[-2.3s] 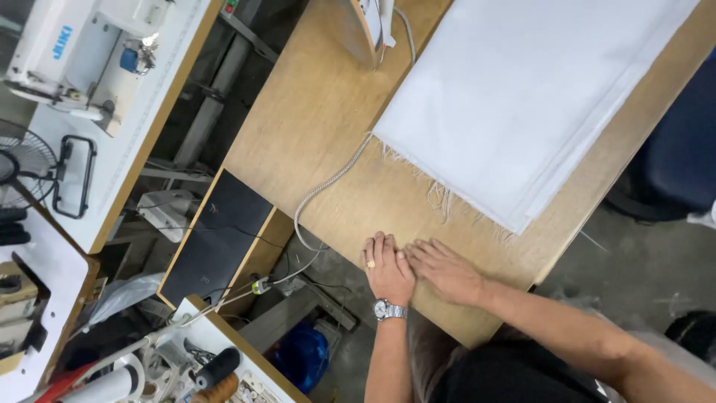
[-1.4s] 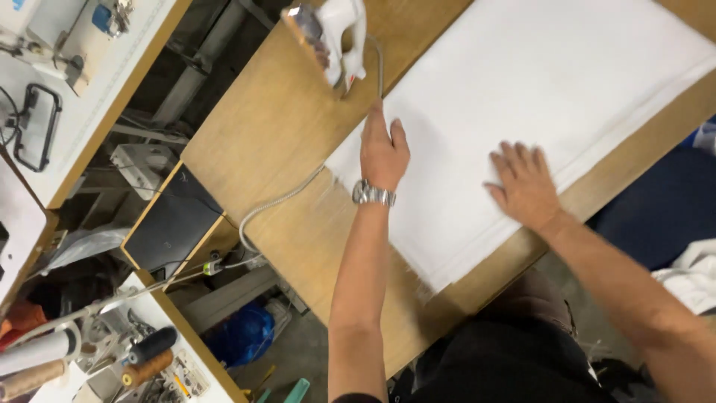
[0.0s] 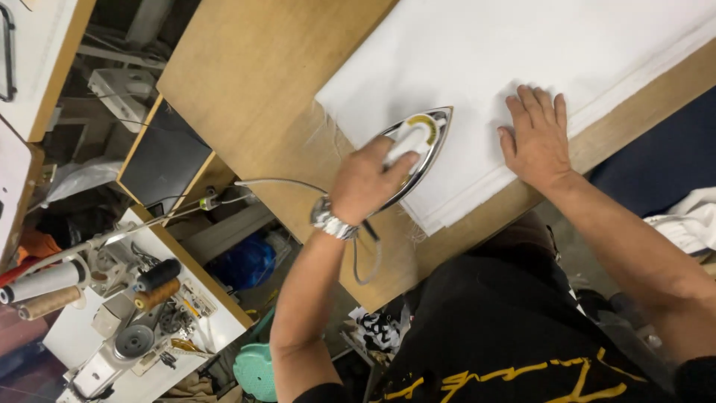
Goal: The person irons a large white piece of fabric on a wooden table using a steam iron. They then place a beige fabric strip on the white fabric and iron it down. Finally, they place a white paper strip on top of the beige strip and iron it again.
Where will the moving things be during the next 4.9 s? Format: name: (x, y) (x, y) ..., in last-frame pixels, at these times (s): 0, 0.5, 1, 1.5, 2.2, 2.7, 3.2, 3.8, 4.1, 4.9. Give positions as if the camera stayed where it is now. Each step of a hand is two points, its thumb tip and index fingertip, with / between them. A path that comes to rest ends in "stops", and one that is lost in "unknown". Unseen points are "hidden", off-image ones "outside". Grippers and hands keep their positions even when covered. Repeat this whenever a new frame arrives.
white and chrome iron: (405, 154) (419, 147) (418, 146) (415, 147) (410, 88) (418, 101) (524, 32) (493, 35) (391, 124) (258, 327)
folded white fabric: (498, 78) (498, 78) (498, 78) (498, 78) (498, 78) (498, 78) (498, 78) (498, 78) (496, 61) (394, 122)
silver wristwatch: (330, 219) (364, 208) (365, 209) (363, 213) (374, 151) (396, 179) (483, 119) (464, 122) (387, 201) outside
left hand: (416, 157)/(398, 156) (436, 156)/(414, 154) (436, 157)/(413, 155) (431, 159)/(409, 155) (426, 70)/(398, 77) (419, 93)/(394, 105) (535, 16)/(501, 36) (508, 18)/(472, 40) (390, 117)/(373, 131) (252, 330)/(258, 339)
right hand: (502, 128)/(509, 97) (468, 139)/(460, 120) (463, 132)/(458, 125) (479, 133)/(479, 109) (490, 146)/(500, 108) (530, 166)/(517, 152) (664, 15)/outside (662, 16)/outside (487, 116)/(487, 64) (372, 169)/(368, 121)

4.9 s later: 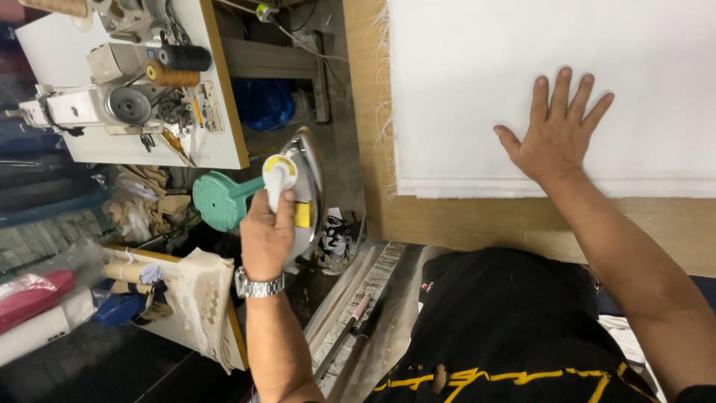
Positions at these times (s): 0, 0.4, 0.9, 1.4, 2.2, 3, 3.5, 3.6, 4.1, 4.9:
white and chrome iron: (291, 196) (392, 152) (492, 78) (556, 67) (484, 178) (477, 142) (483, 154) (489, 154) (609, 90) outside
folded white fabric: (559, 95) (595, 133) stops
silver wristwatch: (256, 285) (332, 228) (419, 143) (466, 136) (417, 249) (428, 216) (420, 214) (423, 216) (506, 134) outside
left hand: (291, 199)/(284, 206) (385, 156)/(373, 155) (500, 69)/(475, 81) (569, 66)/(532, 68) (486, 193)/(460, 186) (479, 141)/(458, 148) (501, 163)/(475, 155) (506, 164)/(480, 159) (640, 90)/(594, 78) outside
right hand: (495, 125)/(543, 73) (498, 128)/(543, 78) (680, 129)/outside (699, 146)/outside (708, 180)/outside (712, 181)/outside (693, 190)/outside (694, 189)/outside (696, 188)/outside outside

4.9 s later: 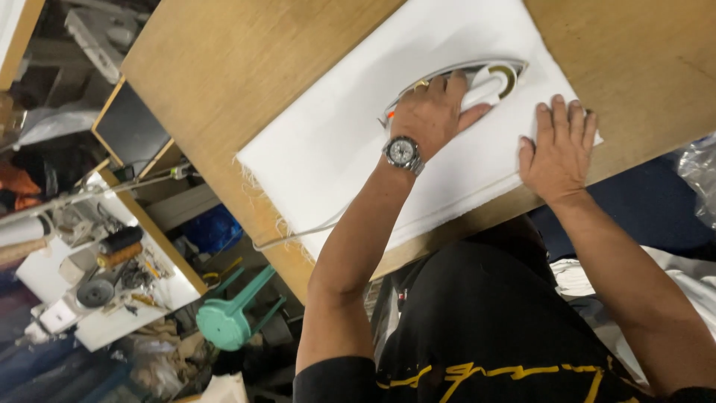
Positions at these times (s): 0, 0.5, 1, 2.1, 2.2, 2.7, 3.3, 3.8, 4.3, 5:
white and chrome iron: (461, 94) (348, 168) (303, 179) (270, 190) (265, 199) (265, 206) (264, 198) (272, 191) (256, 183) (152, 131)
silver wristwatch: (403, 153) (313, 227) (289, 229) (262, 245) (260, 260) (264, 273) (262, 254) (266, 241) (237, 225) (197, 201)
left hand: (491, 107)/(455, 79) (369, 176)/(340, 163) (324, 172)/(292, 166) (289, 187)/(274, 192) (281, 197)/(269, 203) (284, 210)/(274, 211) (284, 196)/(269, 199) (297, 190)/(279, 194) (262, 184)/(250, 163) (158, 147)/(141, 143)
right hand: (523, 137)/(542, 104) (519, 139)/(539, 106) (532, 140)/(538, 149) (374, 176)/(382, 148) (336, 175)/(339, 143) (318, 177)/(315, 144) (367, 179)/(376, 144) (414, 181)/(420, 152) (391, 187)/(406, 159) (409, 182)/(427, 153)

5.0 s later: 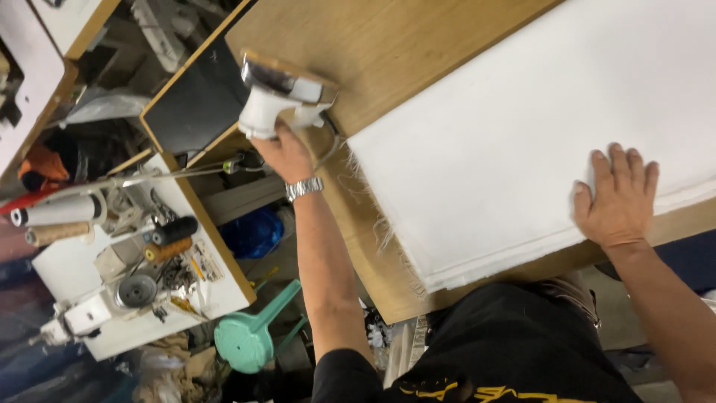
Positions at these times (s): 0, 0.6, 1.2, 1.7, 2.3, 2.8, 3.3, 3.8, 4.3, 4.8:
silver wristwatch: (303, 188) (408, 260) (582, 290) (643, 316) (642, 323) (657, 320) (686, 326) (685, 337) outside (693, 316)
left hand: (277, 120)/(254, 115) (413, 186)/(411, 171) (674, 232)/(669, 208) outside outside outside outside (681, 318)/(680, 317) outside (711, 329)/(708, 325)
right hand: (580, 181)/(598, 151) (561, 195)/(574, 164) (587, 291)/(569, 266) (673, 343)/(635, 312) (662, 349)/(631, 311) (693, 364)/(670, 316) outside/(705, 348) outside/(711, 356) outside outside

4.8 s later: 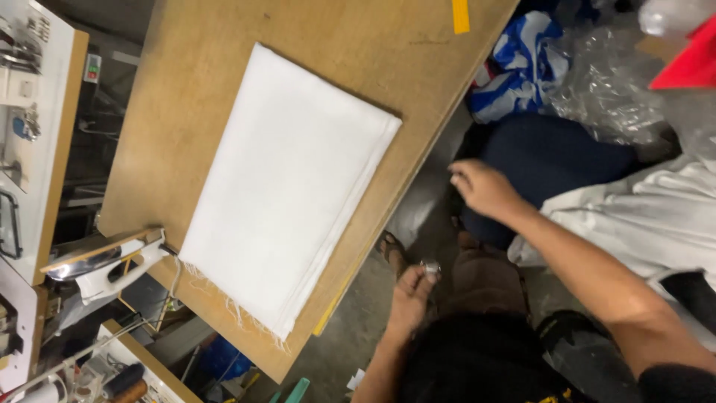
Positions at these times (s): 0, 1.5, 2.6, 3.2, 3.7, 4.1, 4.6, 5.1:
silver wristwatch: (431, 270) (449, 167) (452, 174) stops
left hand: (434, 276)/(437, 272) (443, 171)/(442, 165) (390, 333)/(389, 337) (413, 329)/(411, 310) (404, 310)/(408, 303) (369, 316)/(370, 318) (322, 314)/(332, 295) (307, 284)/(285, 263)
right hand: (455, 178)/(451, 167) (511, 127)/(519, 121) (455, 232)/(465, 222) (483, 295)/(474, 290) (514, 315)/(501, 308) (468, 321)/(457, 310) (446, 325)/(436, 300) (410, 290)/(420, 288)

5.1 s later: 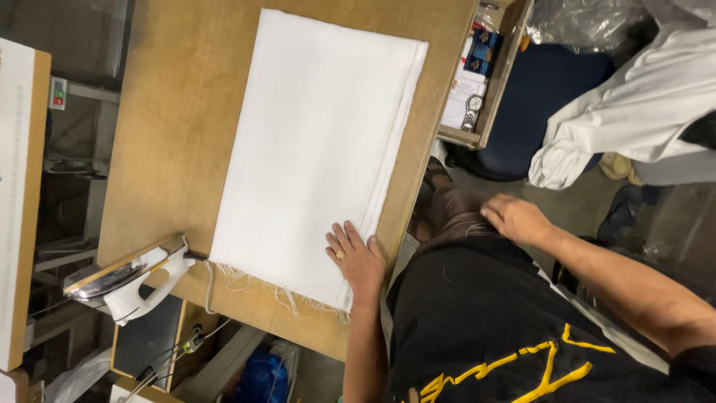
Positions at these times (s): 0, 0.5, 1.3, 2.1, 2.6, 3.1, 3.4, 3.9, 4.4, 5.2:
white and chrome iron: (132, 280) (132, 280) (132, 280) (131, 269) (255, 234) (278, 118) (278, 58) (352, 57) (319, 78) (289, 181)
wooden drawer: (481, 73) (488, 34) hidden hidden hidden hidden hidden hidden hidden hidden
left hand: (373, 239)/(346, 224) (362, 222)/(342, 211) (349, 210)/(325, 208) (137, 285)/(128, 287) (257, 232)/(249, 240) (280, 108)/(263, 120) (279, 38)/(262, 57) (360, 48)/(335, 61) (323, 68)/(305, 88) (286, 172)/(281, 194)
right hand: (479, 210)/(485, 209) (459, 97)/(471, 115) (384, 98)/(369, 64) (362, 159)/(363, 127) (362, 159)/(365, 128) (385, 117)/(385, 87) (405, 84)/(407, 53) (434, 58)/(436, 28) (373, 74)/(361, 44) (331, 83)/(332, 52)

